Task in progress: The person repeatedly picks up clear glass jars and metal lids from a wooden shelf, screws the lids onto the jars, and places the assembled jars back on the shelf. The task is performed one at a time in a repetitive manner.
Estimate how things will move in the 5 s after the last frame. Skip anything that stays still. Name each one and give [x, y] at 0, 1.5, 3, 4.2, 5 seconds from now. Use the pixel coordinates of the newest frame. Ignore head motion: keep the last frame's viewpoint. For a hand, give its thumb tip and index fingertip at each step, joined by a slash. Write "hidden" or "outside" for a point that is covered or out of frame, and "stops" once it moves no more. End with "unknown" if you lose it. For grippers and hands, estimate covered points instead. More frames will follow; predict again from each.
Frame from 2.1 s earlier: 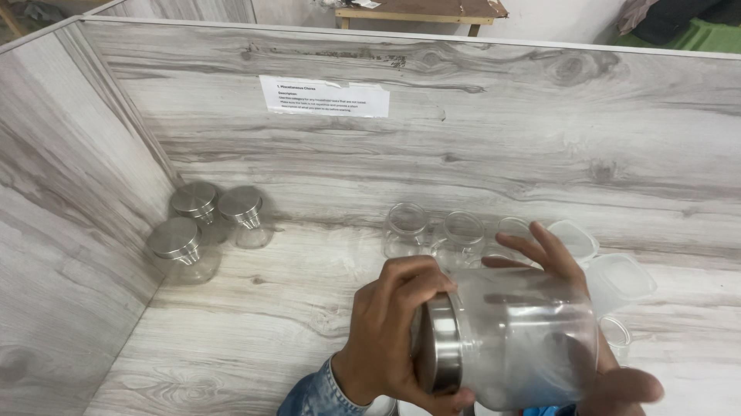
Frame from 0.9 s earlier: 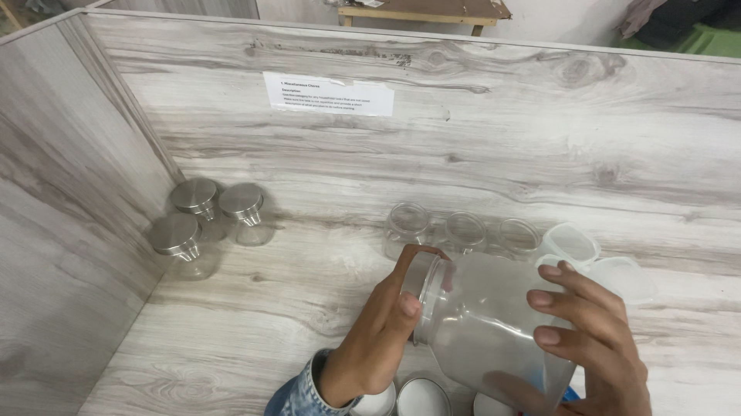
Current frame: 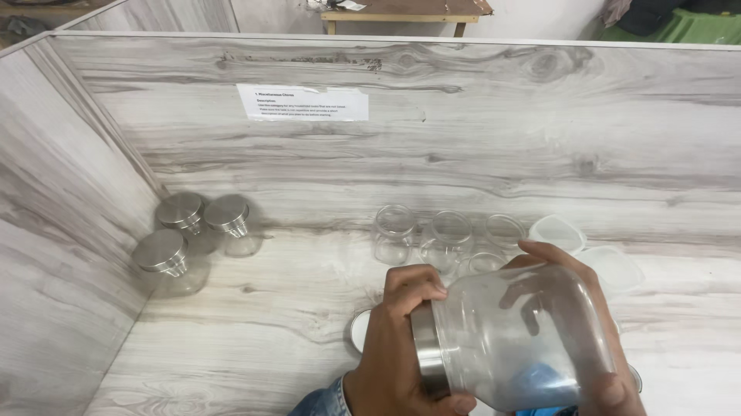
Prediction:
clear glass jar: [523, 337] [530, 352] [557, 350] [549, 344] [544, 345]
round metal lid: [430, 349] [429, 332] [460, 364] [464, 357] [465, 359]
left hand: [475, 396]/[434, 286] [450, 354]/[459, 282] [469, 345]/[471, 341] [496, 390]/[471, 325] [494, 374]/[478, 313]
right hand: [616, 383]/[538, 254] [587, 369]/[614, 365] [598, 340]/[567, 287] [564, 350]/[565, 236] [624, 360]/[540, 301]

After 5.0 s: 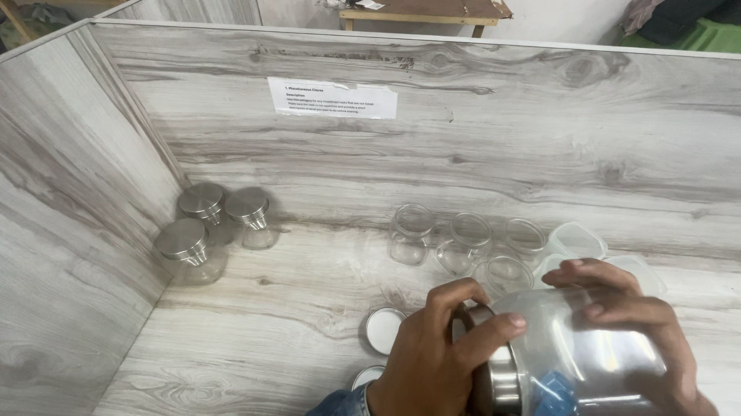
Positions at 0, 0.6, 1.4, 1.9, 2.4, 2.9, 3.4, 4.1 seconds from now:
clear glass jar: [579, 352] [557, 358] [571, 358] [594, 356] [581, 361] [585, 361] [547, 316] [235, 239]
round metal lid: [494, 362] [468, 331] [481, 337] [516, 367] [493, 335] [494, 361] [462, 302] [235, 211]
left hand: [525, 378]/[511, 316] [467, 344]/[485, 289] [482, 363]/[486, 287] [524, 378]/[521, 347] [497, 357]/[508, 296] [520, 414]/[490, 300] [490, 362]/[441, 244] [282, 220]/[221, 191]
right hand: [667, 372]/[574, 308] [600, 376]/[602, 361] [609, 351]/[617, 311] [677, 351]/[592, 301] [604, 380]/[603, 372] [634, 400]/[608, 360] [639, 349]/[655, 281] [613, 295]/[628, 244]

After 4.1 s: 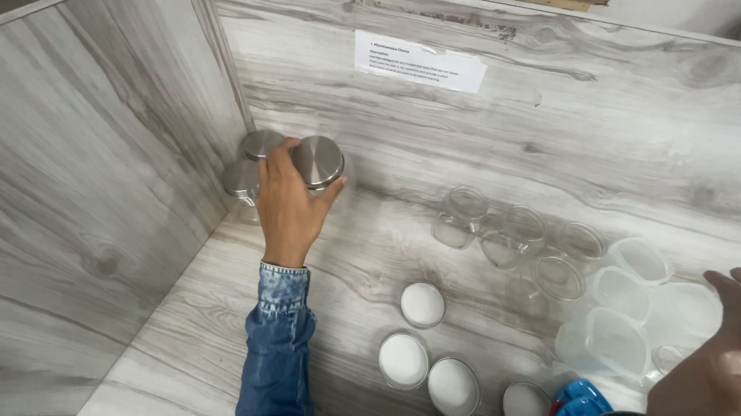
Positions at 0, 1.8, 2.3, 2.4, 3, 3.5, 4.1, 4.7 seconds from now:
clear glass jar: [315, 187] [231, 162] [243, 148] [256, 131] stops
round metal lid: [316, 161] [222, 131] [235, 120] [250, 104] stops
left hand: [347, 180]/[295, 141] [258, 177]/[196, 157] [276, 179]/[244, 171] [280, 180]/[251, 172] [300, 170]/[259, 160] [305, 165]/[275, 152] [357, 176]/[330, 155] [534, 333]/[534, 294]

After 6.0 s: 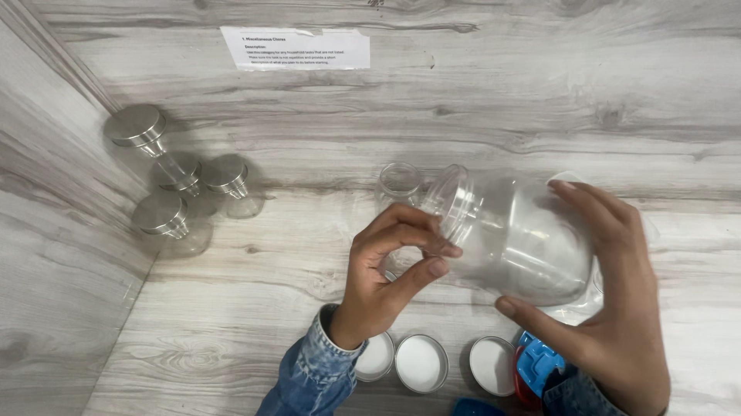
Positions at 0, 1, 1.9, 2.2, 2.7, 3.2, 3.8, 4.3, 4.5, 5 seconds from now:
clear glass jar: [515, 237] [676, 222] [687, 213] [682, 211] [626, 247] [528, 274] [550, 279] [529, 273] [533, 277] [513, 272]
round metal lid: [493, 365] [495, 358] [428, 236] [395, 206] [399, 231] [405, 265] [440, 305] [433, 287] [432, 293] [410, 258]
left hand: [451, 261]/[444, 240] [485, 390]/[503, 341] [431, 262]/[405, 222] [343, 201]/[411, 181] [346, 241]/[415, 194] [425, 312]/[422, 200] [483, 350]/[447, 244] [475, 338]/[439, 231] [473, 337]/[441, 226] [436, 268]/[440, 221]
right hand: [499, 304]/[567, 191] [641, 299]/[728, 241] [648, 302]/[721, 230] [643, 302]/[719, 225] [625, 331]/[721, 219] [515, 335]/[577, 204] [563, 245]/[563, 185] [603, 310]/[533, 211] [574, 320]/[546, 211] [492, 336]/[544, 228]

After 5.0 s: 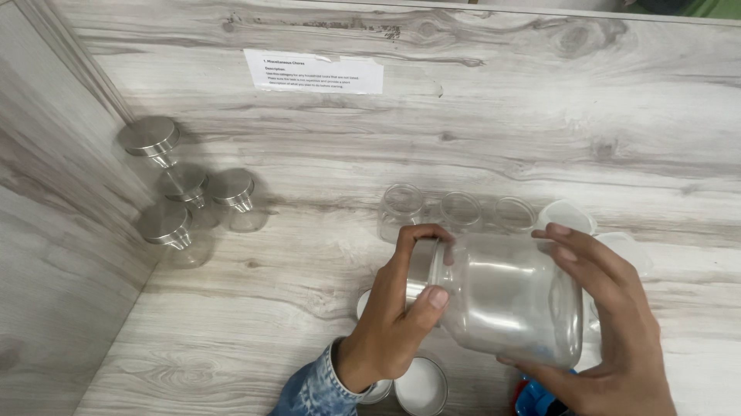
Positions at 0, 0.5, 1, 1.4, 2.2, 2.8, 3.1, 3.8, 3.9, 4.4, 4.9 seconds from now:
clear glass jar: [509, 297] [537, 315] [543, 323] [548, 338] [550, 341] [576, 327] [559, 344] [596, 342] [585, 334] [556, 338] [574, 344]
round metal lid: [421, 275] [438, 325] [461, 341] [449, 310] [452, 314] [485, 340] [455, 322] [489, 349] [480, 342] [459, 316] [465, 333]
left hand: [446, 285]/[447, 242] [481, 378]/[453, 255] [499, 391]/[461, 282] [454, 308]/[476, 269] [480, 346]/[477, 264] [532, 410]/[492, 282] [488, 363]/[480, 269] [526, 413]/[495, 314] [518, 408]/[488, 302] [471, 332]/[486, 269] [505, 394]/[481, 270]
right hand: [496, 356]/[547, 252] [513, 380]/[576, 242] [641, 338]/[533, 217] [649, 363]/[664, 334] [643, 320]/[624, 250] [641, 362]/[603, 280] [626, 319]/[601, 236] [695, 378]/[627, 273] [697, 355]/[603, 240] [618, 339]/[605, 327] [625, 342]/[619, 321]

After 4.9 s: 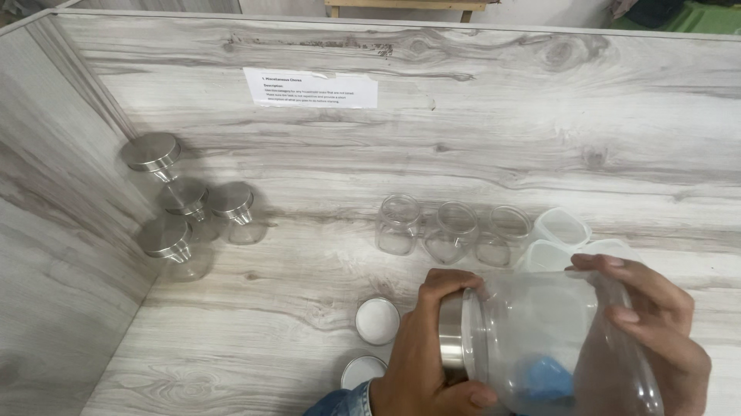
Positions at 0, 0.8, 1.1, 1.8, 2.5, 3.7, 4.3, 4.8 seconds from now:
clear glass jar: [562, 344] [570, 328] [545, 296] [467, 278] [206, 206] [136, 231] stops
round metal lid: [455, 335] [462, 335] [443, 287] [441, 222] [186, 170] [116, 202] stops
left hand: [491, 391]/[470, 275] outside/[456, 256] [493, 375]/[415, 246] [473, 338]/[391, 212] [255, 209]/[165, 204] [213, 220]/[175, 221] [223, 213]/[207, 203] [382, 255]/[369, 214]
right hand: [614, 342]/[606, 321] [613, 317]/[617, 262] [560, 351]/[623, 268] [496, 315]/[543, 227] [539, 282]/[562, 227] [529, 268]/[556, 213] [549, 273]/[578, 222] [582, 282]/[604, 234]

